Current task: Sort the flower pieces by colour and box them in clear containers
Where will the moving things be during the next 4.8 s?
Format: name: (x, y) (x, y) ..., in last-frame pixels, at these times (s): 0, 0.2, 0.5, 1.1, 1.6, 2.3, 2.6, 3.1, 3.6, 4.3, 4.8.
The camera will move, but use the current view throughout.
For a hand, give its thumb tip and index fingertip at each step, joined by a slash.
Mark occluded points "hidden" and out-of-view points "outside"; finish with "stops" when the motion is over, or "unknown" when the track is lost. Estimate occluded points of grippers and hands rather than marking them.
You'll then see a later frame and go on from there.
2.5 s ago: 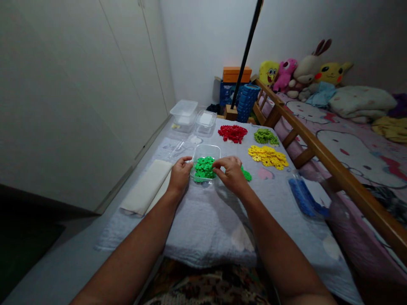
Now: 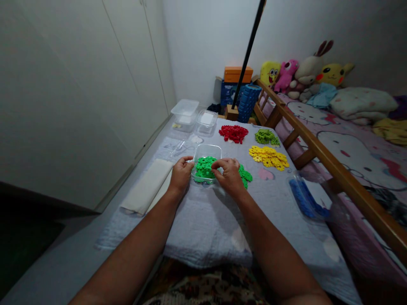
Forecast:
green flower piece: hidden hidden hidden (231, 182) (227, 167) (209, 169) hidden hidden hidden hidden hidden
green flower piece: hidden hidden hidden hidden hidden hidden hidden (247, 176) (246, 172) (213, 169) hidden
right hand: (213, 170)/(210, 170) (213, 169)/(209, 168) (236, 165)/(231, 162) (233, 183)/(232, 180) (232, 166)/(232, 167) (215, 168)/(212, 166) (237, 162)/(233, 159) (246, 177)/(248, 175) (247, 170)/(249, 171) (218, 169)/(216, 169) (247, 162)/(244, 160)

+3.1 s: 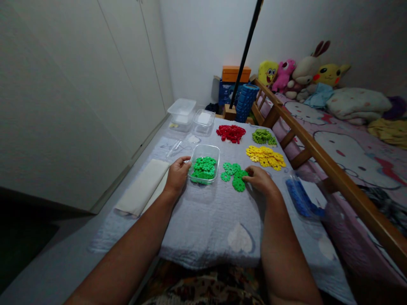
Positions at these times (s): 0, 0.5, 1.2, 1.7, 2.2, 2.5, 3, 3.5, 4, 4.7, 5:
green flower piece: (244, 175) (243, 172) (210, 170) hidden hidden hidden hidden hidden hidden hidden hidden
green flower piece: hidden hidden hidden hidden hidden (244, 176) (216, 165) (212, 162) hidden hidden hidden
green flower piece: hidden hidden hidden hidden hidden hidden hidden hidden (240, 169) (241, 163) (226, 161)
right hand: (243, 177)/(245, 175) (243, 170)/(246, 171) (214, 169)/(213, 169) (243, 161)/(241, 160) unknown

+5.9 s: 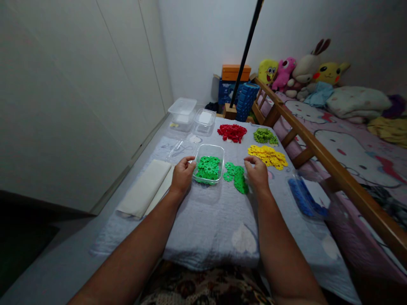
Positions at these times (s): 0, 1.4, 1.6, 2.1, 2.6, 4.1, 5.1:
green flower piece: hidden (229, 159) (213, 163) hidden hidden hidden hidden
green flower piece: hidden hidden hidden hidden (237, 169) (216, 164) hidden
right hand: (245, 162)/(242, 161) (234, 160)/(233, 160) (218, 164)/(216, 165) (218, 162)/(214, 159) (237, 169)/(236, 165) (222, 165)/(220, 163) (242, 168)/(244, 168)

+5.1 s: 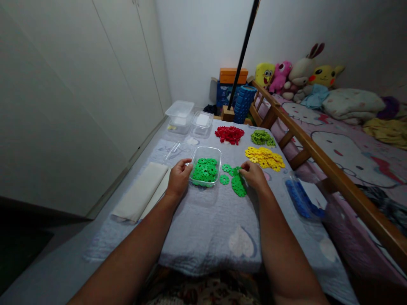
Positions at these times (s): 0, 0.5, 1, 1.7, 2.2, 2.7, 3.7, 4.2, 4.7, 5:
green flower piece: (237, 170) (217, 165) hidden hidden hidden hidden hidden hidden hidden hidden
green flower piece: (226, 168) hidden hidden (226, 167) (224, 154) (213, 163) hidden hidden hidden hidden
green flower piece: hidden hidden hidden hidden (232, 172) (232, 171) (232, 171) (227, 157) (208, 169) hidden
right hand: (240, 170)/(241, 170) (222, 164)/(222, 164) (217, 162)/(213, 161) (227, 169)/(228, 165) (229, 155)/(228, 156) (218, 161)/(215, 161) (234, 173)/(234, 169) (231, 157)/(231, 159) (212, 167)/(210, 168) (224, 160)/(221, 158)

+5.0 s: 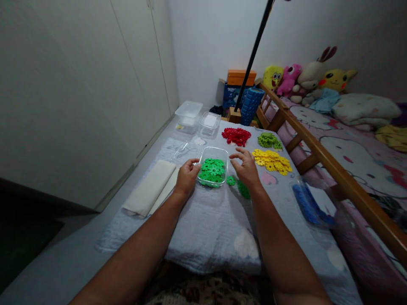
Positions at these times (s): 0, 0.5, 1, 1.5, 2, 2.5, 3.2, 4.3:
green flower piece: (231, 180) (230, 179) (233, 174) (218, 162) hidden hidden hidden hidden
green flower piece: hidden hidden hidden hidden hidden (243, 185) (245, 177) (215, 166)
right hand: (232, 161)/(228, 159) (230, 183)/(230, 177) (236, 172)/(235, 174) (222, 158)/(221, 160) (229, 157)/(227, 156) (245, 194)/(241, 176) (243, 180)/(243, 176) (220, 165)/(217, 164)

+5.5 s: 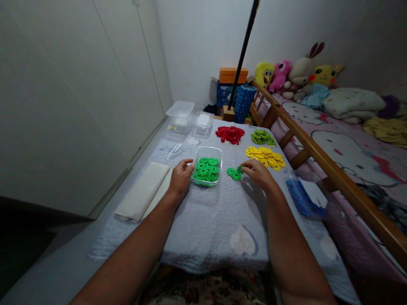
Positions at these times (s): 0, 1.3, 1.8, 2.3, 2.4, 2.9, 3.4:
green flower piece: hidden (236, 174) (237, 174) (216, 161) (212, 161) hidden hidden
right hand: (241, 169)/(238, 171) (237, 178)/(236, 171) (241, 172)/(239, 174) (220, 160)/(218, 159) (218, 161)/(214, 161) (231, 157)/(227, 155) (231, 174)/(232, 170)

